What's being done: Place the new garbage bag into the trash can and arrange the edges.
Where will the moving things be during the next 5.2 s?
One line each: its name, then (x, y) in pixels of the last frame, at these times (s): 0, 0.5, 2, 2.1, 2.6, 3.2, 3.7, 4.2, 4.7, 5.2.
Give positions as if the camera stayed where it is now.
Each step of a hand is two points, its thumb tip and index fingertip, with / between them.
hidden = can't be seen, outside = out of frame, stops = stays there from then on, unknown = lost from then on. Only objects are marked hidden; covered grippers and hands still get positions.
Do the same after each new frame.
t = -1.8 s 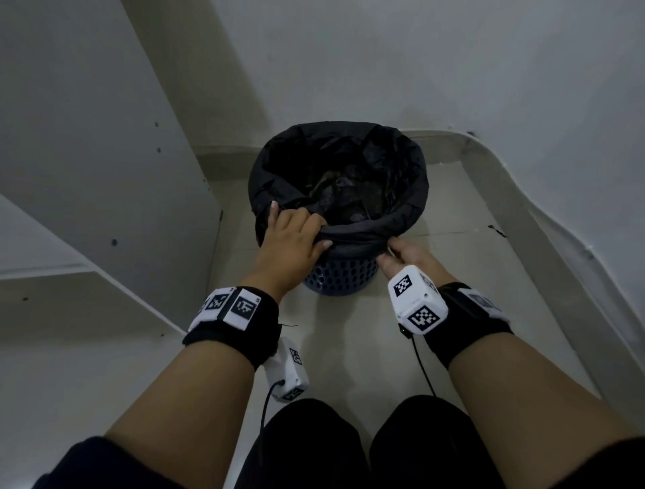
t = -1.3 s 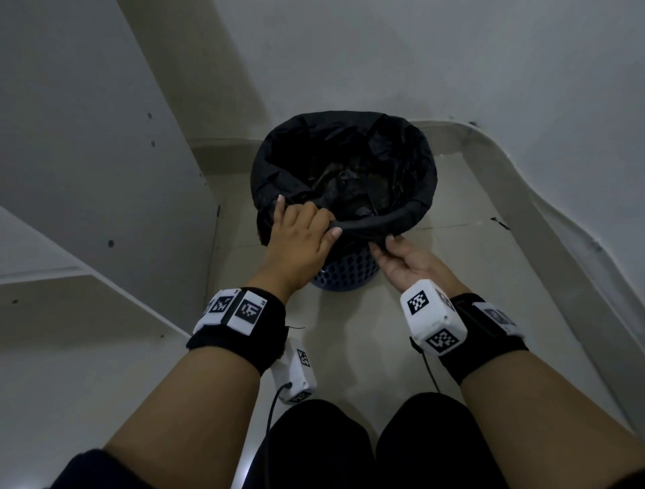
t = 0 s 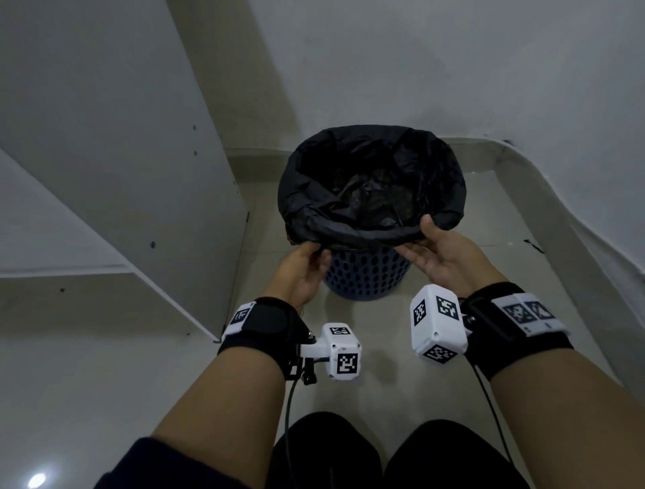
blue perforated trash can: (368, 227) (367, 227) (364, 223) (365, 223) (371, 221) (370, 221) (380, 222) (379, 223) (371, 224) (373, 224)
left hand: (321, 244)/(323, 241) (307, 232)/(312, 227) (302, 191)/(309, 194) (301, 195)/(306, 196) (331, 196)/(331, 201) (306, 199)/(286, 192) (376, 235)/(354, 232) (370, 239)/(346, 234) (368, 240)/(360, 234) (364, 239)/(357, 233)
right hand: (419, 216)/(410, 221) (420, 217)/(412, 222) (416, 218)/(408, 221) (416, 218)/(408, 222) (410, 218)/(403, 219) (421, 267)/(408, 258) (443, 232)/(436, 223) (442, 208)/(435, 218) (412, 224)/(405, 228) (419, 235)/(416, 238)

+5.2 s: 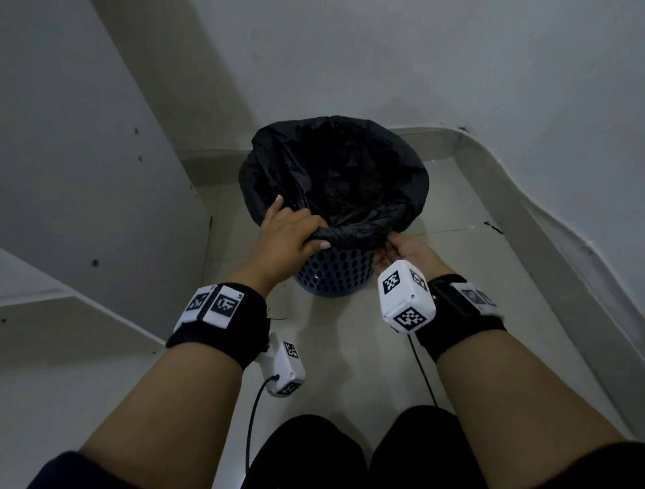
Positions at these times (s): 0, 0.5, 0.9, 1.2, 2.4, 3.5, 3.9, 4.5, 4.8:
black garbage bag: (335, 180) (332, 181) (336, 180) (339, 177) (344, 176) (350, 178) (347, 174) (348, 174) (352, 176)
blue perforated trash can: (335, 221) (332, 221) (336, 221) (336, 218) (338, 218) (349, 220) stops
left hand: (327, 237)/(320, 231) (331, 235)/(322, 230) (311, 235)/(316, 231) (284, 232)/(272, 198) (295, 202)/(295, 204) (351, 234)/(334, 232) (350, 233)/(334, 229) (353, 237)/(334, 229) (341, 239)/(329, 230)
right hand: (381, 227)/(378, 231) (370, 243)/(375, 231) (404, 204)/(382, 220) (375, 218)/(371, 218) (360, 227)/(358, 225) (403, 235)/(394, 225) (399, 229)/(396, 223) (377, 242)/(380, 233) (402, 222)/(389, 233)

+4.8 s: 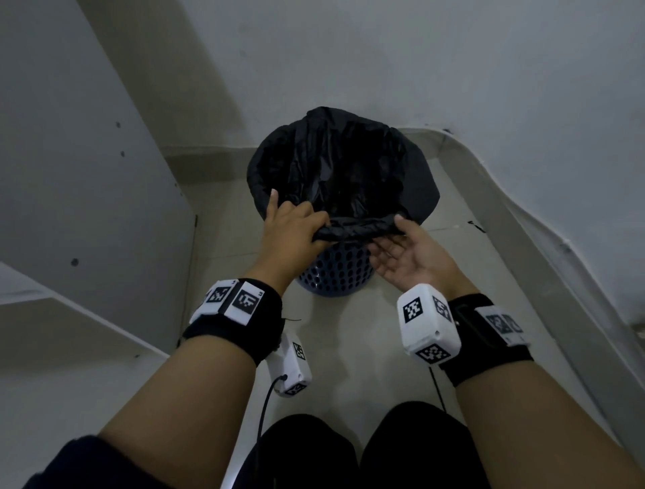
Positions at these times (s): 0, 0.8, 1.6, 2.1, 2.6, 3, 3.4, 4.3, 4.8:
left hand: (331, 237)/(320, 228) (331, 234)/(320, 220) (331, 234)/(318, 222) (343, 247)/(316, 226) (338, 250)/(335, 204) (353, 233)/(340, 228) (351, 233)/(337, 229) (358, 228)/(353, 213) (356, 223)/(346, 222)
right hand: (392, 220)/(380, 231) (386, 224)/(381, 218) (368, 232)/(370, 225) (364, 215)/(360, 221) (374, 229)/(369, 242) (395, 219)/(394, 215) (394, 217)/(391, 220) (422, 198)/(395, 213) (394, 224)/(395, 222)

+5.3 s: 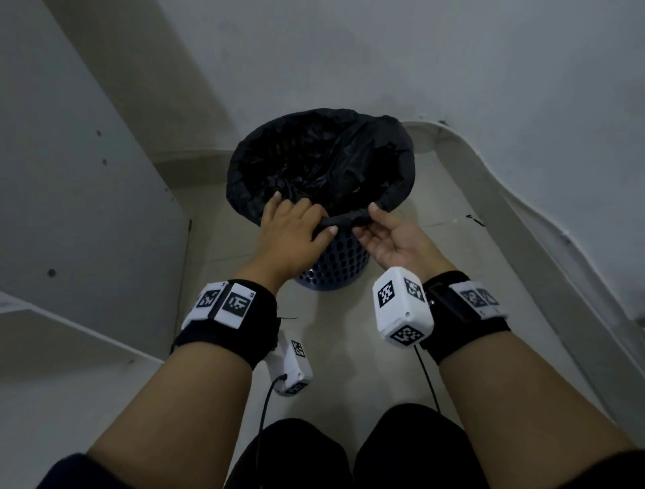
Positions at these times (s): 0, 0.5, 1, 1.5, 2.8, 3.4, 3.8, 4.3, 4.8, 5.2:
black garbage bag: (321, 168) (320, 171) (319, 170) (320, 171) (322, 175) (313, 176) (314, 176) (313, 176) (316, 174) (303, 177)
blue perforated trash can: (324, 212) (324, 214) (322, 213) (322, 213) (325, 218) (319, 219) (319, 219) (318, 220) (321, 218) (311, 220)
left hand: (334, 227)/(319, 223) (328, 233)/(319, 225) (327, 230)/(318, 223) (334, 238)/(311, 224) (336, 244)/(323, 228) (339, 242)/(326, 234) (339, 240)/(348, 215) (338, 240)/(344, 218) (320, 243)/(325, 220) (333, 235)/(342, 210)
right hand: (368, 206)/(366, 208) (369, 202)/(360, 204) (368, 219)/(369, 217) (359, 211)/(354, 211) (367, 211)/(366, 211) (373, 204)/(372, 205) (386, 222)/(381, 219) (375, 223)/(373, 217) (373, 209)/(363, 225) (362, 207)/(355, 212)

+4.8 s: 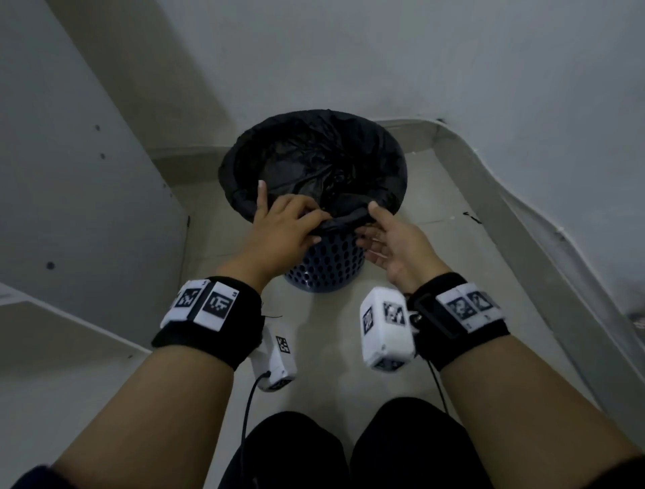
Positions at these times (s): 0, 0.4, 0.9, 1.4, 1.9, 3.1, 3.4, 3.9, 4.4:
black garbage bag: (313, 169) (300, 172) stops
blue perforated trash can: (319, 213) (308, 215) (308, 214) (310, 215) (309, 217) stops
left hand: (317, 238)/(323, 216) (330, 230)/(339, 206) (329, 230)/(340, 206) (333, 252)/(332, 201) (312, 232)/(313, 232) (342, 240)/(341, 213) (306, 252)/(291, 225) (300, 248)/(287, 228) (290, 234)/(286, 219)
right hand: (369, 205)/(360, 220) (359, 202)/(352, 207) (365, 215)/(357, 214) (355, 206)/(349, 211) (377, 198)/(371, 191) (372, 198)/(363, 197) (355, 201)/(354, 201) (337, 222)/(337, 205) (370, 217)/(350, 189)

